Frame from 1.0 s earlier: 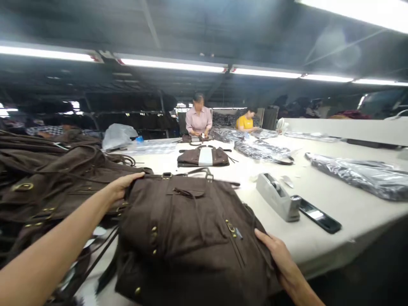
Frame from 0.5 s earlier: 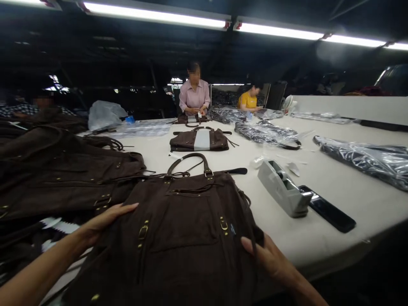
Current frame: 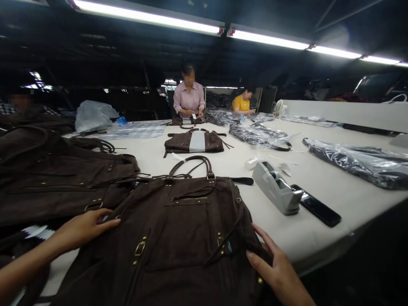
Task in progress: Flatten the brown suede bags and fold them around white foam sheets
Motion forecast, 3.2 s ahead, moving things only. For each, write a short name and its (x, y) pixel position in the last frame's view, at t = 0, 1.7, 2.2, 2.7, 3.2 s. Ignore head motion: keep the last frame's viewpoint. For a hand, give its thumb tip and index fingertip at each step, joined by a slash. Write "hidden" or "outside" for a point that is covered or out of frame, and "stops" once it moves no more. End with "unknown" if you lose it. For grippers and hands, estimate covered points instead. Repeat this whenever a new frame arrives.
brown suede handbag: (178, 242) (193, 215) (191, 220) (179, 228) (165, 235)
right hand: (249, 251)/(249, 225) (192, 157)/(192, 148) (196, 154)/(198, 153) (208, 175)/(207, 174) (185, 168)/(184, 163)

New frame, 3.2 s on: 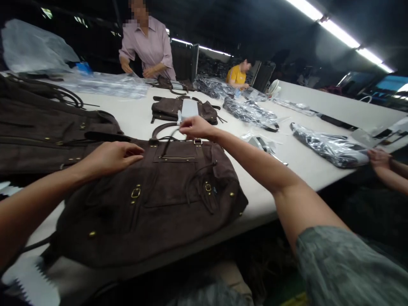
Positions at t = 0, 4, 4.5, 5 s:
brown suede handbag: (163, 196) (174, 193) (178, 183) (178, 195)
right hand: (183, 133)/(180, 129) (258, 177)/(258, 172) (240, 200)/(240, 176) (237, 183)/(238, 183)

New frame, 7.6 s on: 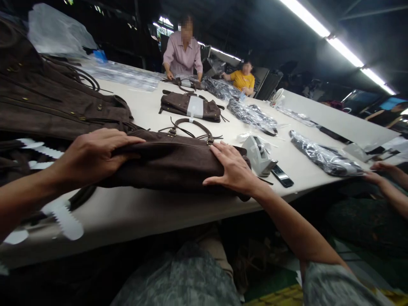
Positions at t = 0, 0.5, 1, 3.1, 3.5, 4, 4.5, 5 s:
brown suede handbag: (175, 162) (174, 161) (172, 156) (185, 162) (204, 162) (208, 159) (197, 164) (193, 164)
left hand: (135, 151)/(142, 142) (111, 157)/(129, 148) (120, 164)/(140, 155) (154, 193)/(169, 181) (223, 173)/(236, 163) (218, 184)/(240, 182) (194, 178)/(204, 171) (141, 192)/(149, 169)
right hand: (206, 178)/(210, 147) (211, 163)/(209, 153) (218, 174)/(214, 176) (241, 189)/(231, 186) (242, 191)/(233, 185) (244, 188)/(243, 176) (250, 186)/(242, 175) (245, 188)/(228, 175)

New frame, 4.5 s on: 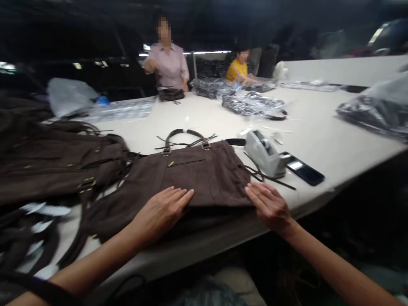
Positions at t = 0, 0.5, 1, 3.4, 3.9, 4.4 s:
brown suede handbag: (185, 189) (181, 189) (181, 187) (173, 193) (175, 192) (193, 184)
left hand: (185, 206)/(197, 193) (126, 240)/(136, 207) unknown
right hand: (259, 199)/(243, 188) (253, 201)/(225, 193) (245, 203)/(217, 190) (238, 223)/(232, 200) (242, 209)/(246, 190) (242, 209)/(245, 190)

